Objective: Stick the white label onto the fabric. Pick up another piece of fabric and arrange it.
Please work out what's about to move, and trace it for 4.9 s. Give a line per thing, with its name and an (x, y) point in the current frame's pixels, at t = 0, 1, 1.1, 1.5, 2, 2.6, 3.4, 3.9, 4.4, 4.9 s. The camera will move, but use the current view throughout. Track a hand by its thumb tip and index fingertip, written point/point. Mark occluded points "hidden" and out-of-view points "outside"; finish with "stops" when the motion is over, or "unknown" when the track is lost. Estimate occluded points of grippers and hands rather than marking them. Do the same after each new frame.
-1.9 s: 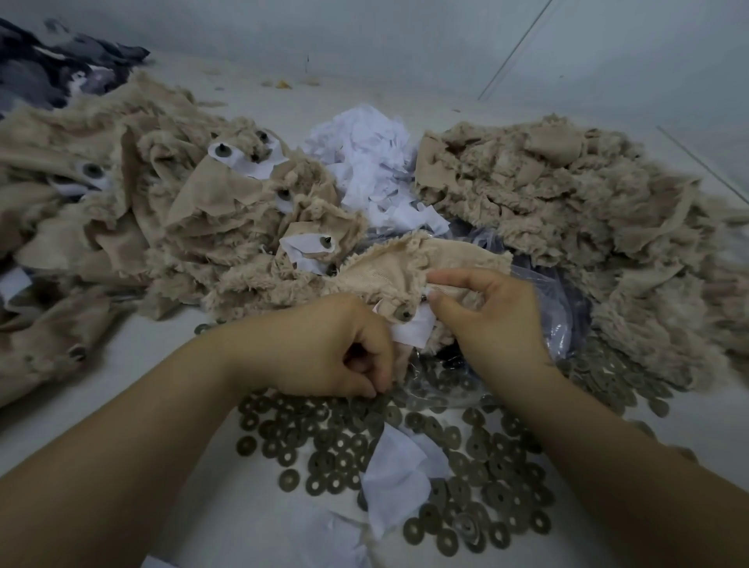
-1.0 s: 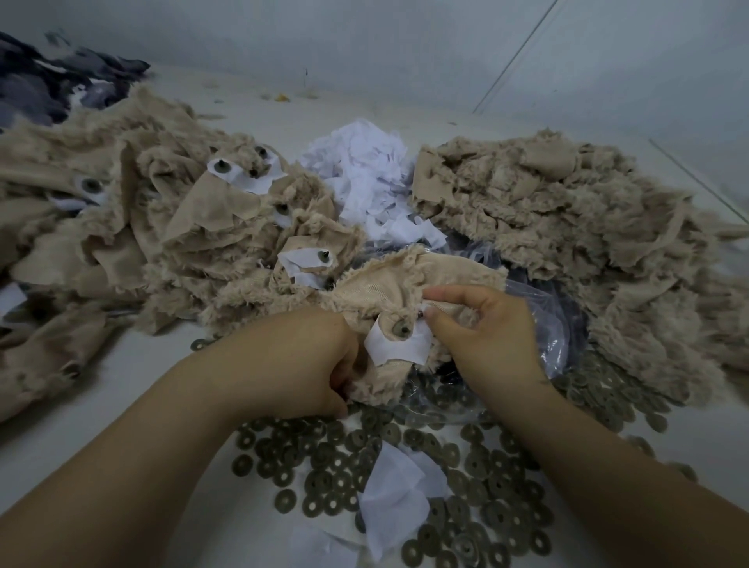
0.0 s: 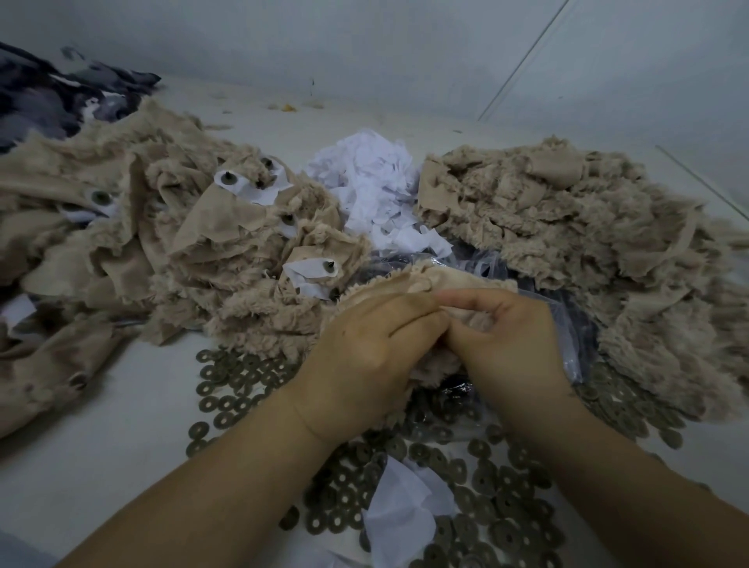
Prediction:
beige furry fabric piece with white label: (421, 319) (425, 339) (426, 338) (432, 344) (425, 341) (418, 338) (369, 239) (319, 199) (318, 193) (319, 215)
small metal washer: hidden hidden hidden hidden hidden (433, 300) (400, 259) hidden hidden hidden
left hand: (431, 319)/(435, 308) (428, 327)/(423, 327) (429, 326)/(425, 324) (439, 319)/(436, 301) (431, 312)/(424, 317) (433, 306)/(423, 280) (355, 262)/(389, 243) (303, 249)/(304, 261) (336, 257)/(346, 260) (413, 281)/(417, 287)
right hand: (425, 309)/(425, 298) (428, 314)/(422, 300) (430, 312)/(424, 298) (441, 301)/(430, 290) (433, 302)/(419, 292) (439, 290)/(423, 277) (407, 321)/(406, 278) (410, 316)/(403, 281) (462, 268)/(460, 244) (504, 283)/(508, 279)

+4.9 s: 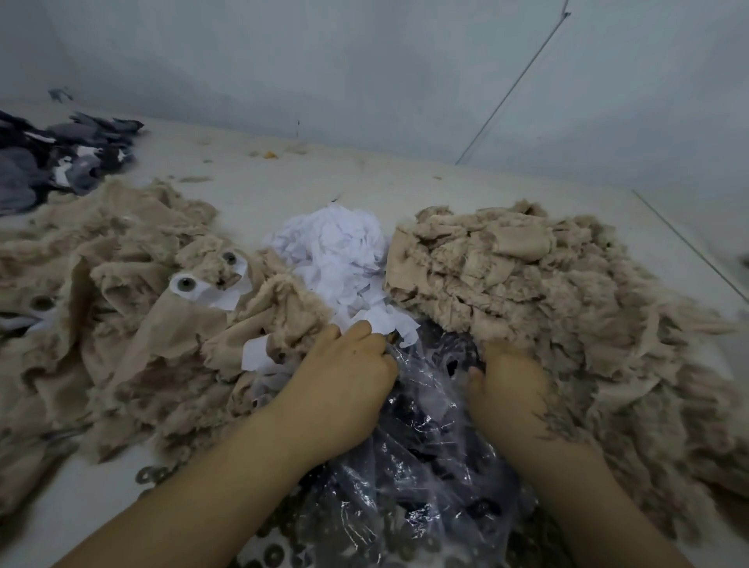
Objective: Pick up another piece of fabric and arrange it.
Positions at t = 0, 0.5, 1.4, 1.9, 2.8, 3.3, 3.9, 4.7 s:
plain beige furry fabric piece: (497, 337) (452, 324) (402, 385) (409, 398) (427, 366) (442, 369) (437, 342) (440, 367)
left hand: (374, 378)/(377, 389) (427, 393)/(415, 370) (370, 333)/(378, 329) (361, 355)/(357, 325) (374, 347)/(362, 333) (402, 355)/(391, 352) (403, 328)/(377, 347) (445, 392)/(423, 344)
right hand: (472, 371)/(477, 364) (453, 345)/(436, 347) (409, 368)/(424, 394) (429, 348)/(420, 363) (475, 335)/(457, 324) (484, 349)/(458, 333) (500, 309)/(426, 319) (466, 337)/(428, 334)

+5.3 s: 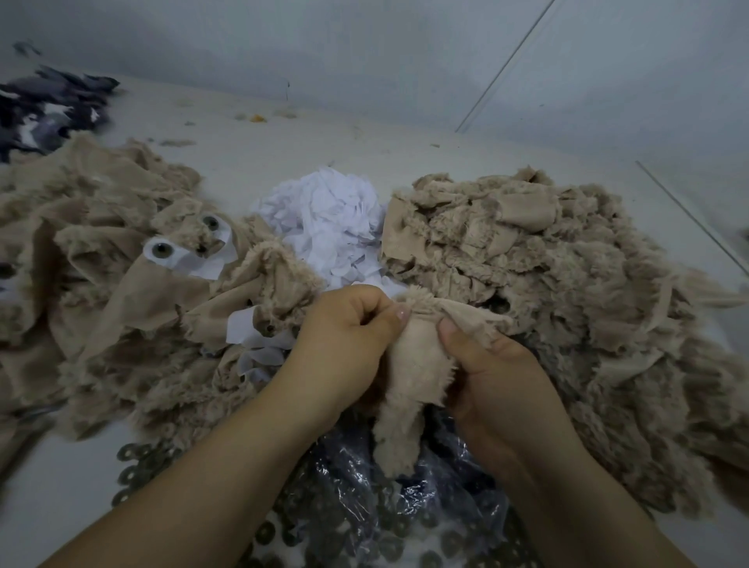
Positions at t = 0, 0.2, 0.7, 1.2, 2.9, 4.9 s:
left hand: (397, 304)/(379, 342) (399, 304)/(375, 348) (409, 306)/(392, 351) (419, 318)/(402, 351) (408, 307)/(404, 347) (415, 315)/(409, 354)
right hand: (437, 323)/(415, 314) (445, 316)/(415, 320) (427, 325)/(403, 326) (425, 324)/(389, 330) (480, 371)/(487, 358) (502, 397)/(503, 384)

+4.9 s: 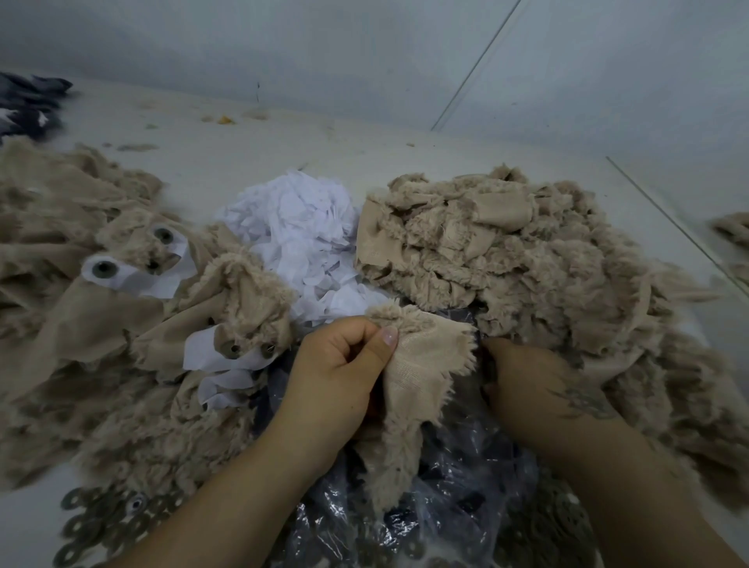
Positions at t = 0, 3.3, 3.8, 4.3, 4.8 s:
right hand: (487, 403)/(487, 389) (499, 357)/(489, 352) (486, 376)/(494, 382) (492, 354)/(479, 351) (432, 382)/(415, 375)

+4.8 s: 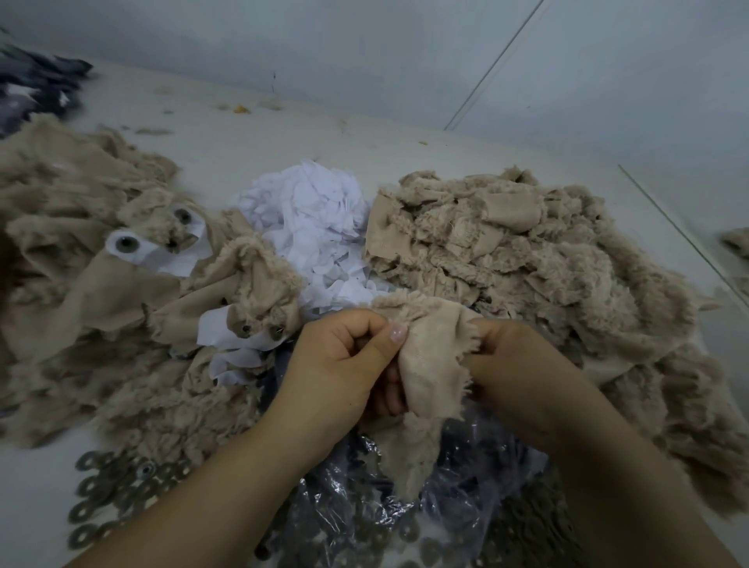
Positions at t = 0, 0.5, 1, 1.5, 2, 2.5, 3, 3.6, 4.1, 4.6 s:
plain beige furry fabric piece: (426, 375) (429, 376) (426, 379) (427, 384) (423, 384) (420, 385) (419, 386) stops
left hand: (405, 328)/(401, 363) (411, 345)/(397, 358) (408, 344)/(388, 360) (415, 346)/(400, 361) (394, 332)/(390, 363) (398, 333)/(398, 337) (411, 338)/(417, 328) (398, 347)/(403, 339) (402, 336)/(407, 340) (399, 329)/(410, 316)
right hand: (435, 372)/(419, 364) (426, 366)/(407, 342) (438, 344)/(421, 353) (418, 334)/(412, 339) (416, 334)/(409, 338) (415, 340)/(411, 342) (413, 333)/(428, 261) (412, 346)/(412, 324) (429, 334)/(413, 311) (407, 343)/(400, 324)

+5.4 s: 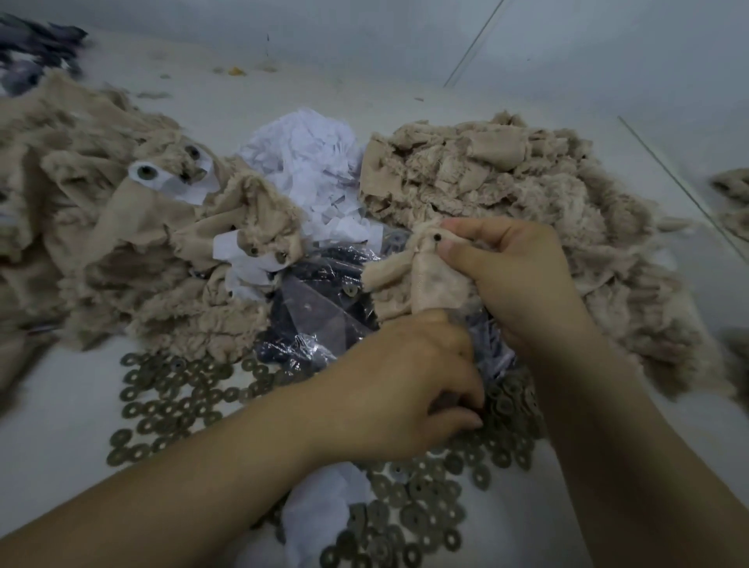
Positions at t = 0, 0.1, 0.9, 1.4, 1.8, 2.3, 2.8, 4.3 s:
plain beige furry fabric piece: (428, 279) (427, 284) (422, 282) (434, 305) (430, 306) (428, 305) (425, 309) (389, 309)
left hand: (485, 420)/(481, 402) (486, 433)/(483, 399) (486, 392)/(475, 399) (425, 260)/(421, 271) (418, 257)/(414, 267) (415, 254)/(429, 249) (416, 265)/(414, 265) (380, 274)/(384, 234)
right hand: (437, 240)/(438, 222) (439, 241)/(440, 224) (434, 246)/(434, 224) (429, 251)/(421, 233) (423, 259)/(413, 240) (426, 249)/(409, 242) (418, 250)/(401, 253) (386, 267)/(372, 257)

